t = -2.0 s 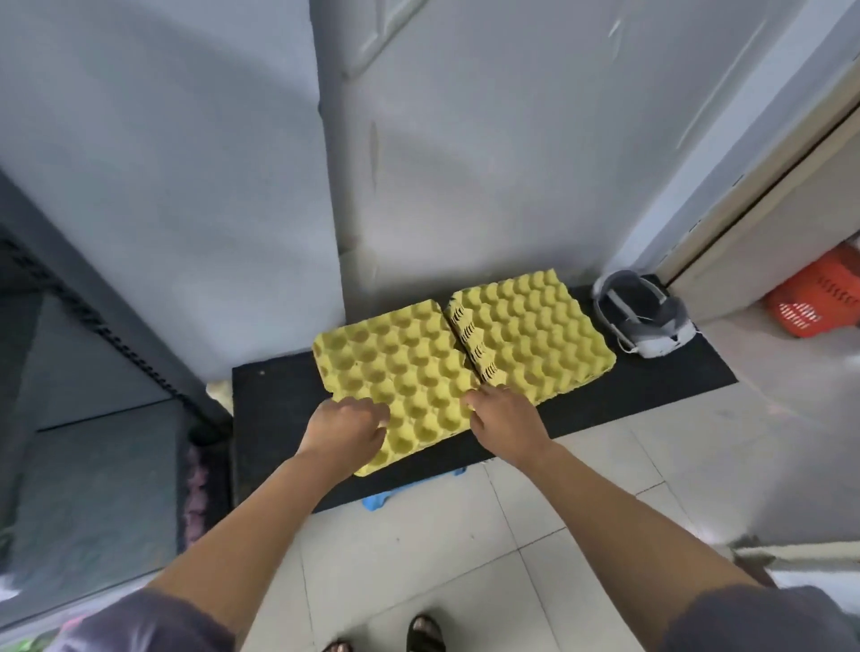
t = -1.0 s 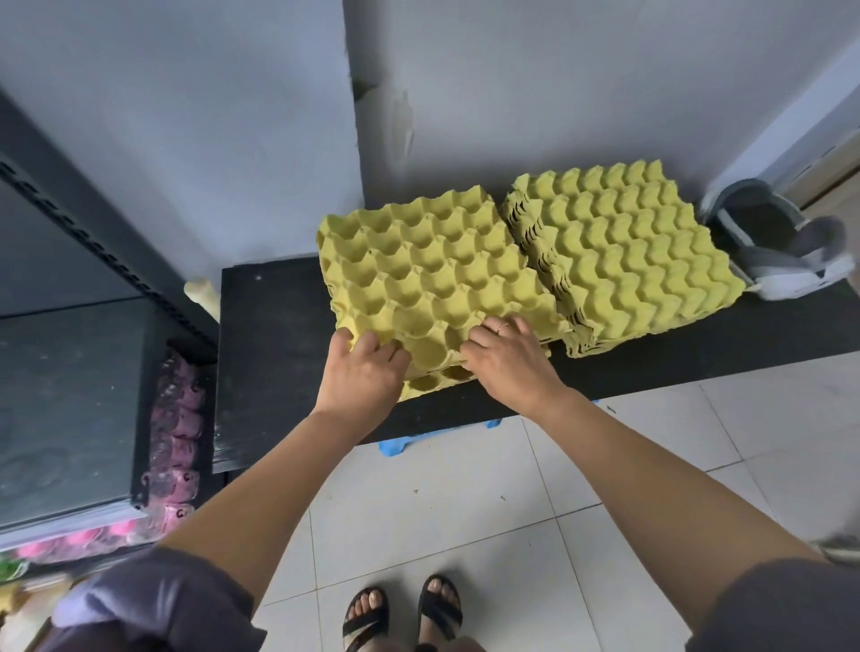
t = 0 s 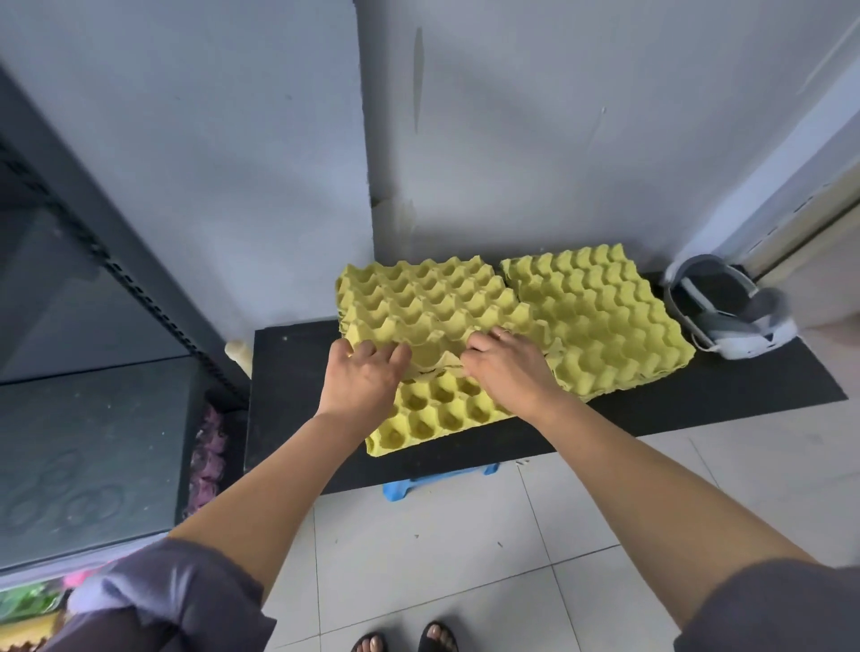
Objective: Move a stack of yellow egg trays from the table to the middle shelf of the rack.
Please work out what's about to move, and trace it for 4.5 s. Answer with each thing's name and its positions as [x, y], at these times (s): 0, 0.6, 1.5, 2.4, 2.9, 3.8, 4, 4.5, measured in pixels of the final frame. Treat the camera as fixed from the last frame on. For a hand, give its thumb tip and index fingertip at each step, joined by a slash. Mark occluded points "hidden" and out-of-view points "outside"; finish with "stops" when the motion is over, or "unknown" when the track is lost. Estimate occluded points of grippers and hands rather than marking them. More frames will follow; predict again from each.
stack of yellow egg trays: [437, 312] [411, 82] hidden hidden hidden hidden hidden hidden
left hand: [360, 402]/[381, 376] [280, 198]/[298, 153] unknown
right hand: [484, 390]/[483, 379] [508, 263]/[543, 194] unknown

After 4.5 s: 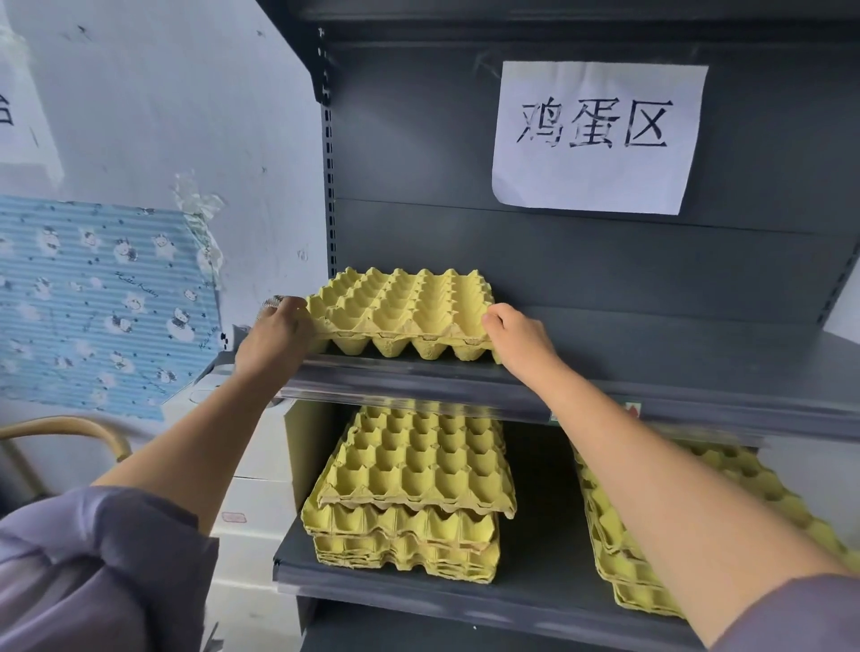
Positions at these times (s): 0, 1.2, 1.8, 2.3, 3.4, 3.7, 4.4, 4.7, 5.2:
left hand: [300, 314]/[302, 300] outside outside outside outside outside outside outside outside
right hand: [488, 310]/[483, 312] outside outside outside outside outside outside outside outside

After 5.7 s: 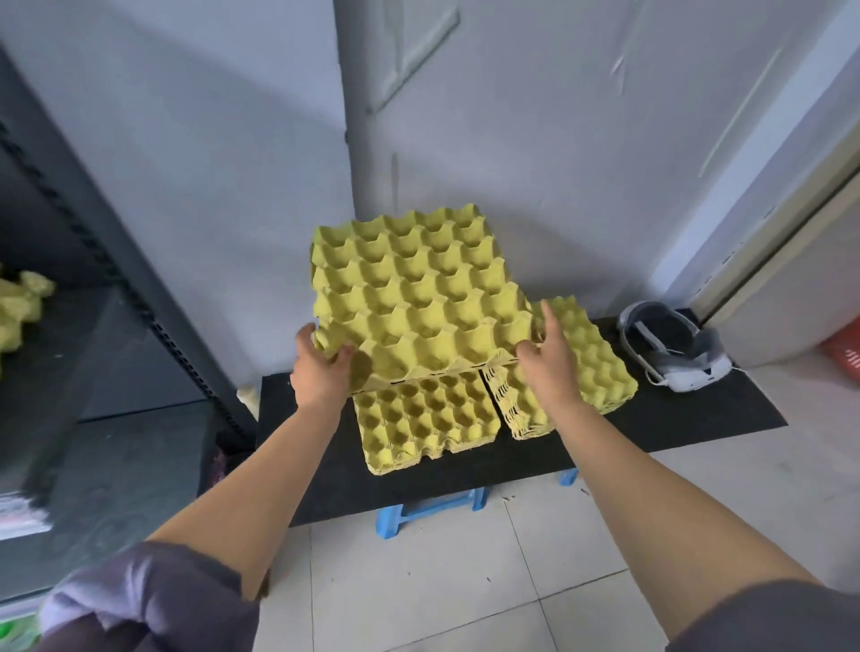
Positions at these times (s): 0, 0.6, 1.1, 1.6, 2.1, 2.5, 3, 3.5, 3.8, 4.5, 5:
stack of yellow egg trays: [417, 296] [225, 9] hidden hidden hidden hidden hidden hidden hidden hidden hidden
left hand: [346, 338]/[314, 323] outside unknown
right hand: [522, 342]/[542, 299] [696, 164]/[693, 108] unknown

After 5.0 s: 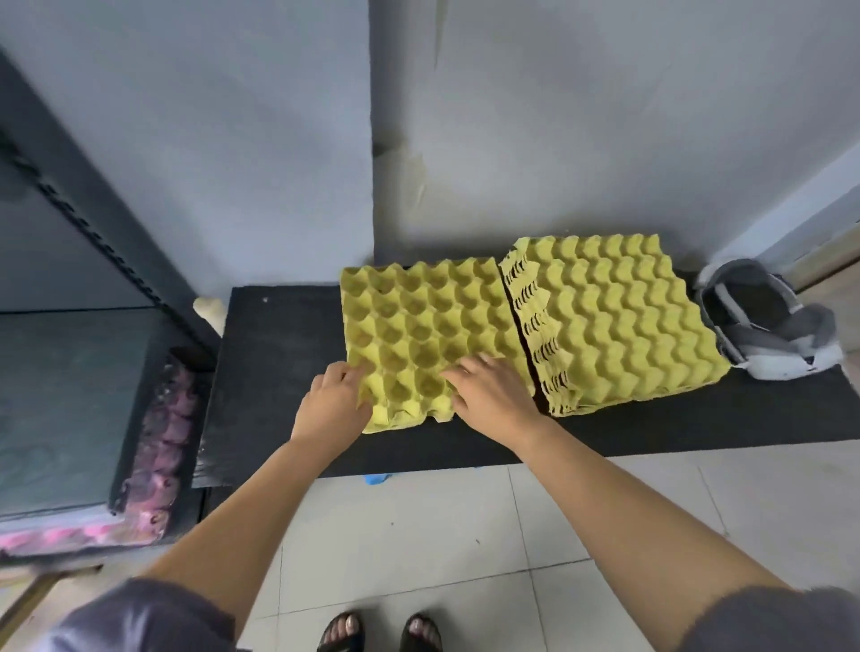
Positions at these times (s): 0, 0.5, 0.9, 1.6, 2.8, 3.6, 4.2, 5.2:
stack of yellow egg trays: [430, 336] [435, 337] [437, 334] [434, 320] [432, 310] [429, 203] hidden hidden
left hand: [365, 399]/[364, 362] [359, 409]/[362, 407] [365, 395]/[360, 393] [370, 395]/[350, 340] [361, 335]/[371, 333] [224, 237]/[240, 196] unknown
right hand: [453, 391]/[442, 367] [416, 412]/[395, 386] [420, 409]/[416, 396] [402, 385]/[405, 370] [414, 372]/[414, 350] [538, 289]/[569, 252] unknown

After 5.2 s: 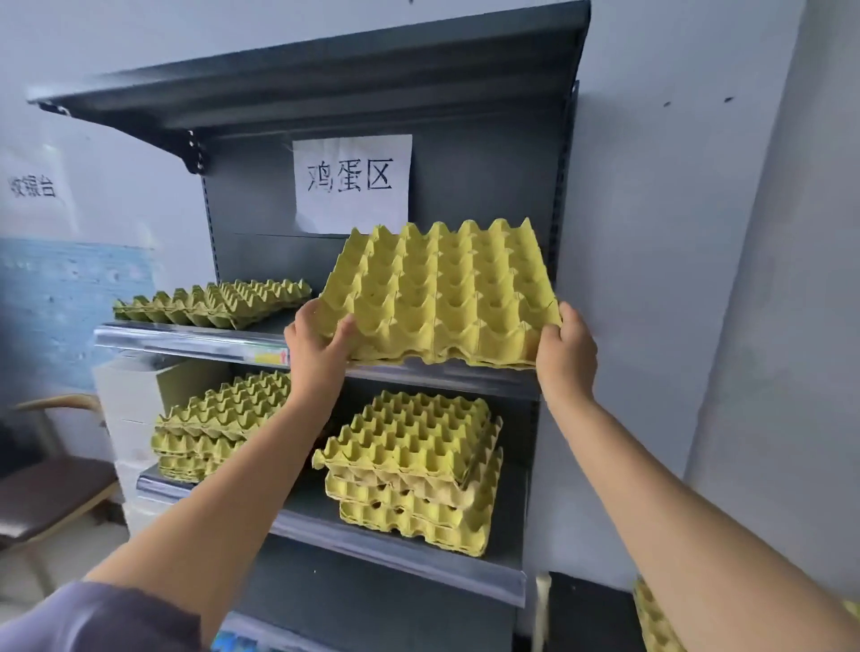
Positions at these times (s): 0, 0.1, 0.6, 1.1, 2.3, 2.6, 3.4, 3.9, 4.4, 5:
stack of yellow egg trays: [439, 294] [406, 279] [248, 251] [172, 250] [172, 275] [174, 273] hidden hidden hidden hidden
left hand: [354, 312]/[321, 297] [321, 296]/[298, 287] [180, 264]/[166, 262] [119, 254]/[122, 256] [126, 270]/[123, 262] [147, 257]/[151, 249] [514, 436]/[526, 427] [704, 524]/[711, 522] [774, 596]/[769, 588] outside
right hand: [559, 324]/[562, 297] [515, 298]/[521, 272] [340, 257]/[351, 237] [234, 248]/[256, 242] [218, 271]/[243, 261] [229, 266]/[246, 255] [648, 478]/[654, 465] [808, 591]/[805, 575] outside outside

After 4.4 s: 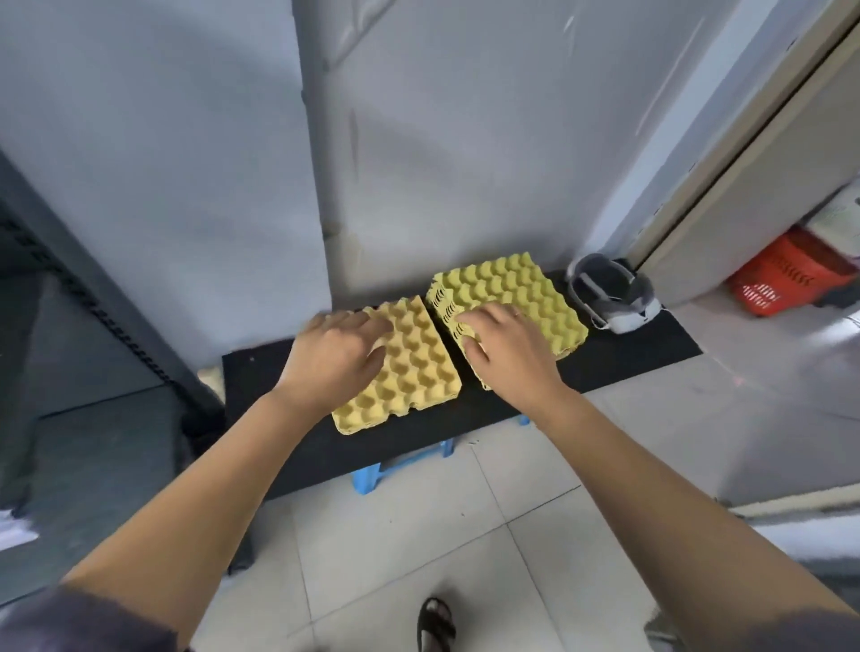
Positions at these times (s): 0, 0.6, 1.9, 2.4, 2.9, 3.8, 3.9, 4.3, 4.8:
stack of pale yellow egg trays: [396, 363] [396, 363] [387, 349] [393, 343] [390, 338] [391, 341] [392, 342] [391, 346] [390, 338]
left hand: [377, 351]/[378, 336] [355, 419]/[358, 399] [368, 384]/[346, 367] [354, 362]/[352, 367] [320, 352]/[330, 362] [318, 403]/[319, 373] [317, 404]/[318, 376] [314, 420]/[315, 390] [319, 400]/[312, 391]
right hand: [468, 338]/[462, 322] [409, 399]/[400, 388] [380, 394]/[370, 375] [384, 382]/[375, 362] [387, 377]/[378, 358] [392, 377]/[384, 357] stops

